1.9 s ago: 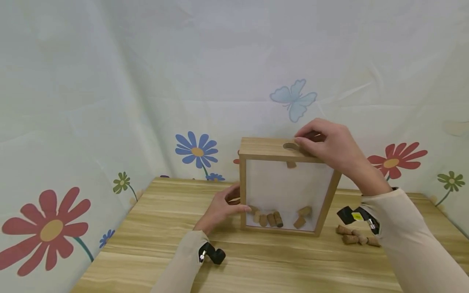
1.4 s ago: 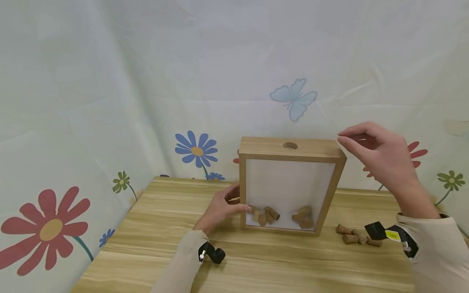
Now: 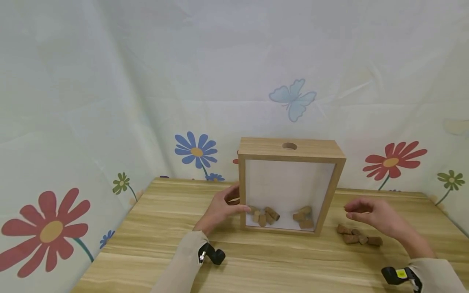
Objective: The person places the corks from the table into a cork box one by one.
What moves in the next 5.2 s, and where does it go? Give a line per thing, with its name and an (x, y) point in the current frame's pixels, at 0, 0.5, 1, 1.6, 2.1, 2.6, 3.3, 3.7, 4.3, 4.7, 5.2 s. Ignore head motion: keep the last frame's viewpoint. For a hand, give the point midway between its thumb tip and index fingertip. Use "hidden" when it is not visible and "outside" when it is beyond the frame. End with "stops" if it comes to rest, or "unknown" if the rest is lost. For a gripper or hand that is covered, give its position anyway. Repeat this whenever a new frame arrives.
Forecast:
brown cork: (344, 230) (342, 229) (342, 227) (345, 214) (352, 193) (366, 154) (321, 134) (296, 140) (289, 145) (283, 175) (288, 212)
right hand: (338, 210) (331, 222) (330, 221) (334, 208) (345, 187) (360, 151) (319, 132) (290, 139) (282, 145) (284, 146) (306, 149)

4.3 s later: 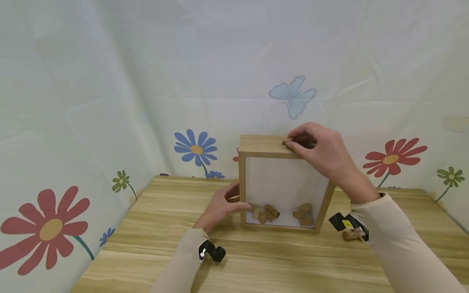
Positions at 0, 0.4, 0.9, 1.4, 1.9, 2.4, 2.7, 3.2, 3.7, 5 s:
brown cork: (289, 142) (283, 173) (287, 209) stops
brown cork: (359, 233) (359, 233) (359, 233) (359, 233) (359, 233) (359, 233) (359, 233) (359, 233) (355, 230) (354, 203)
right hand: (282, 143) (284, 143) (306, 146) (349, 151) (349, 182) (350, 202) (350, 212) (348, 223) (346, 224) (347, 199)

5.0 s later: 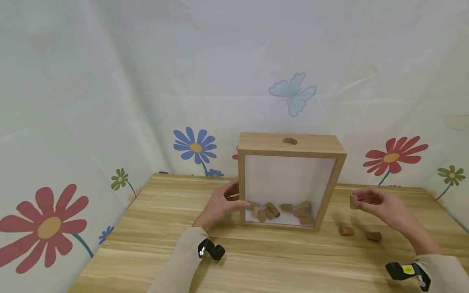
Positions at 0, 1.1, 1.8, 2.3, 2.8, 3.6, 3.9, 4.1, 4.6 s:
brown cork: (354, 202) (349, 130) (300, 134) (292, 136) (290, 137) hidden hidden hidden hidden
right hand: (347, 198) (344, 130) (295, 132) (285, 136) (284, 138) (323, 145) (347, 151) (353, 162) (350, 186)

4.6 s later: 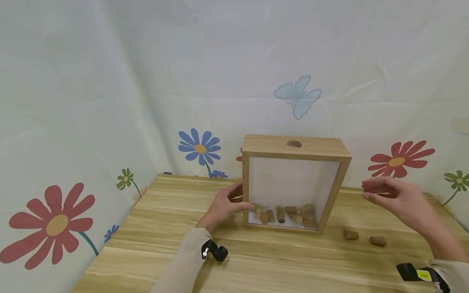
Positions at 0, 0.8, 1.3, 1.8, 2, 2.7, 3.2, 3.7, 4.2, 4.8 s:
brown cork: (351, 234) (351, 234) (349, 235) (348, 231) (349, 225) (357, 196) (371, 163) (361, 137) (325, 131) (305, 139)
right hand: (355, 190) (342, 218) (339, 228) (337, 225) (338, 219) (350, 191) (366, 162) (358, 135) (321, 129) (301, 136)

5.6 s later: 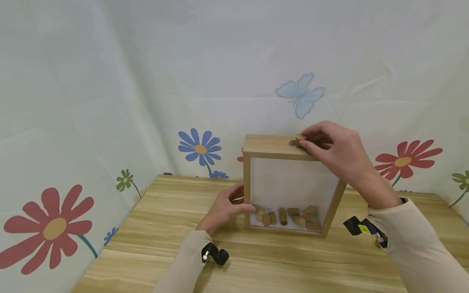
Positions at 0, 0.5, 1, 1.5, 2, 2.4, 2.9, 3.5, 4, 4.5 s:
brown cork: (380, 243) (380, 243) (380, 243) (380, 243) (380, 243) (384, 243) (381, 235) (377, 205) (383, 166) (351, 136)
right hand: (296, 141) (321, 142) (372, 164) (371, 208) (372, 228) (371, 235) (368, 227) (366, 199) (375, 163) (346, 136)

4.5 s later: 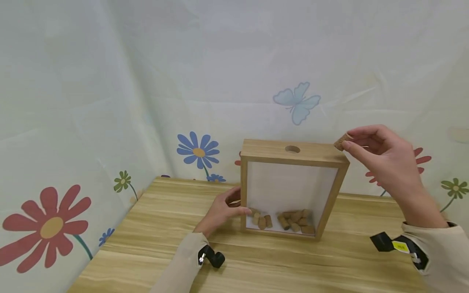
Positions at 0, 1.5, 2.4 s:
brown cork: (342, 142) (296, 145) hidden
right hand: (339, 142) (290, 146) (312, 152)

